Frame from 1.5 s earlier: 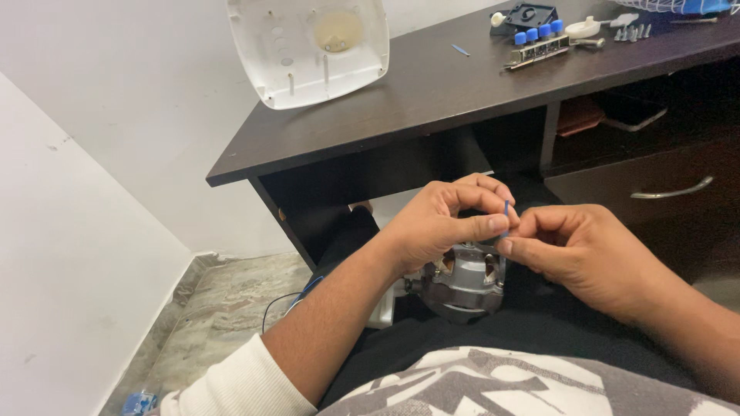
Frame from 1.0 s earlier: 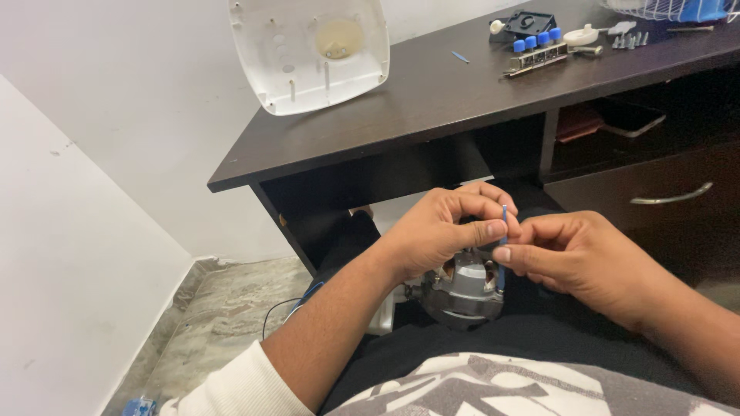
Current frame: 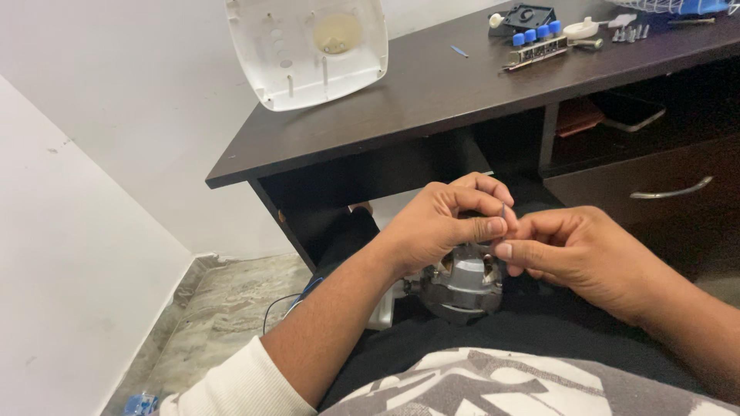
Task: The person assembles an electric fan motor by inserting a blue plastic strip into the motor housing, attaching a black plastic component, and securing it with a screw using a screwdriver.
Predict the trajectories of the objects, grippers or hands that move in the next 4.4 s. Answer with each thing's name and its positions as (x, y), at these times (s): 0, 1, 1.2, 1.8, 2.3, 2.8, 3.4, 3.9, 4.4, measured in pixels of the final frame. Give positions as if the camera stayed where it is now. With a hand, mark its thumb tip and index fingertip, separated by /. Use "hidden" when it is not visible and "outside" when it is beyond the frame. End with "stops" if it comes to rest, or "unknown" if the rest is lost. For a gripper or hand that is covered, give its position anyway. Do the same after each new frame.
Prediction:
left hand: (505, 229)/(509, 229) (501, 229)/(509, 230) (503, 227)/(509, 229) (505, 229)/(509, 234) (503, 236)/(500, 240) (501, 234)/(506, 243) (501, 233)/(501, 245) (501, 233)/(503, 234) (500, 231)/(508, 228)
right hand: (496, 244)/(513, 263) (499, 250)/(509, 261) (497, 250)/(516, 259) (500, 248)/(514, 266) (496, 255)/(498, 261) (495, 253)/(501, 262) (491, 247)/(506, 269) (492, 258)/(510, 272) (502, 248)/(514, 262)

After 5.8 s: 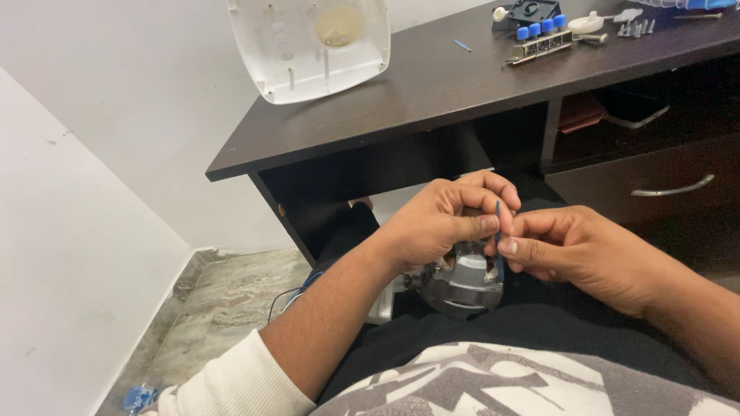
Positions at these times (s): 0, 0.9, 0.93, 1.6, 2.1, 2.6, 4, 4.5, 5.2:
blue plastic pry tool: (498, 240) (429, 198) (428, 197) (434, 222) (438, 231) (446, 233) (441, 228) (429, 226) (422, 226)
metal fan motor with white bracket: (462, 278) (462, 278) (462, 278) (436, 263) (443, 275) (458, 279) (445, 278) stops
left hand: (502, 227)/(507, 235) (416, 152)/(486, 169) (422, 153)/(485, 168) (432, 209)/(446, 225) (419, 229)/(443, 220) (434, 269)/(453, 237) (392, 162)/(433, 172) (403, 190)/(407, 196) (413, 187)/(428, 175)
right hand: (502, 238)/(499, 257) (433, 199)/(425, 195) (433, 199)/(426, 196) (439, 227)/(435, 229) (442, 232)/(443, 234) (451, 245)/(446, 193) (440, 237)/(439, 195) (429, 238)/(427, 193) (424, 242)/(418, 202)

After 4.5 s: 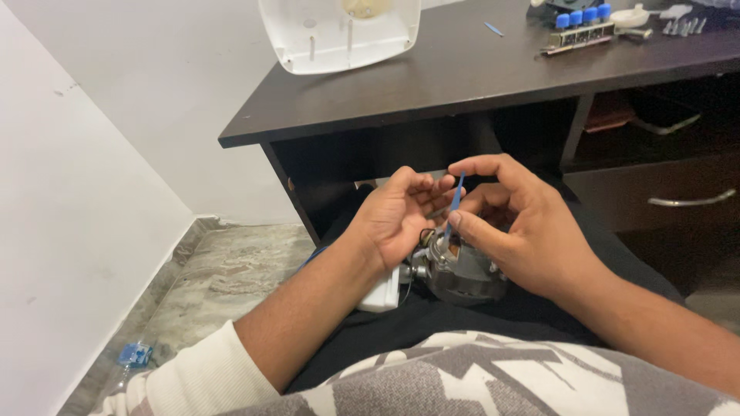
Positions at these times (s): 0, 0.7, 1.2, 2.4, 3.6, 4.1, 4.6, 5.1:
left hand: (425, 172)/(429, 178) (441, 168)/(456, 157) (442, 172)/(454, 183) (446, 175)/(460, 188) (442, 177)/(454, 182) (444, 179)/(454, 191) (447, 178)/(465, 181) (445, 179)/(463, 182)
right hand: (453, 222)/(454, 176) (447, 226)/(443, 184) (447, 219)/(446, 220) (448, 208)/(450, 223) (451, 211)/(452, 225) (447, 210)/(443, 222) (441, 212)/(450, 228) (441, 215)/(448, 227)

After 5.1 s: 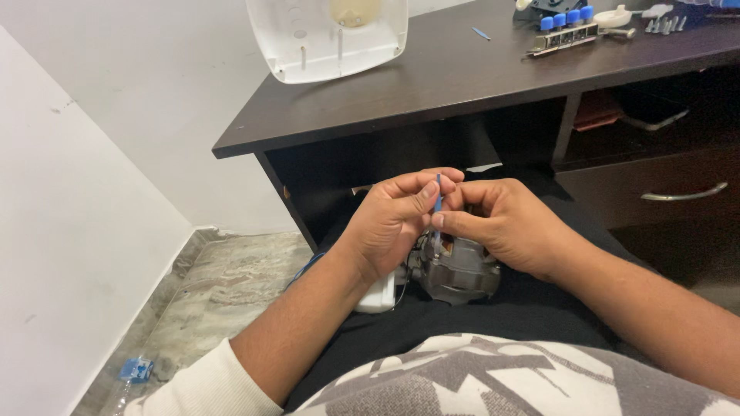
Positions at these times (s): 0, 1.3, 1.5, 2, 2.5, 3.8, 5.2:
left hand: (436, 182)/(454, 185) (433, 180)/(446, 202) (437, 182)/(452, 199) (438, 182)/(450, 205) (435, 183)/(445, 204) (434, 180)/(447, 207) (433, 184)/(443, 198)

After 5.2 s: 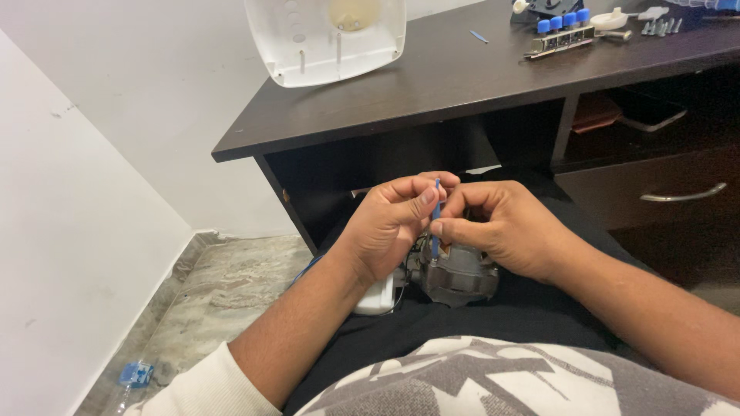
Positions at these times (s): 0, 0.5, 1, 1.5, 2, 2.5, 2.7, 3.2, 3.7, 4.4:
right hand: (436, 228)/(446, 240) (434, 225)/(447, 237) (438, 227)/(430, 236) (437, 229)/(430, 236) (440, 221)/(428, 233) (434, 227)/(441, 245) (433, 229)/(442, 243) (429, 232)/(447, 248) (431, 232)/(450, 249) (429, 236)/(454, 249)

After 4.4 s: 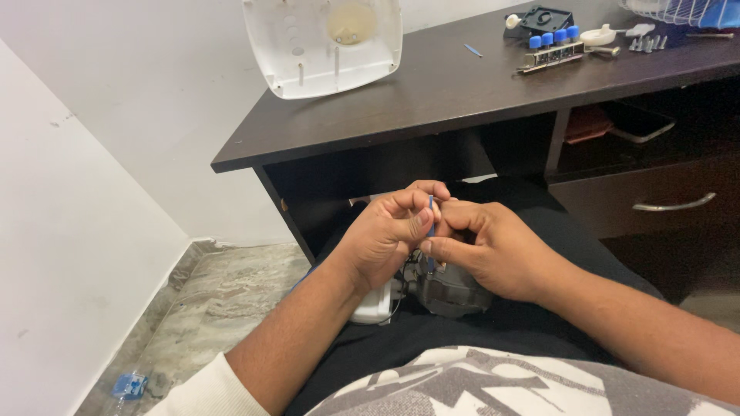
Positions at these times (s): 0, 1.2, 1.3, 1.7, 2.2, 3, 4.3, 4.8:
blue plastic pry tool: (431, 235) (467, 187) (493, 162) (491, 82) (504, 85) stops
metal fan motor with white bracket: (453, 282) (446, 272) (445, 268) (444, 263) (439, 252) (369, 215) (395, 203) (399, 214)
left hand: (433, 209)/(430, 223) (435, 217)/(432, 239) (436, 216)/(430, 242) (450, 257)/(430, 254) (438, 248)/(431, 254) (323, 190)/(393, 214) (344, 175)/(418, 191) (352, 183)/(425, 206)
right hand: (423, 248)/(447, 261) (457, 203)/(450, 219) (478, 181)/(472, 188) (503, 80)/(509, 65) (537, 202)/(566, 186) (451, 194)/(470, 217) (507, 173)/(484, 217) (434, 252)/(436, 219)

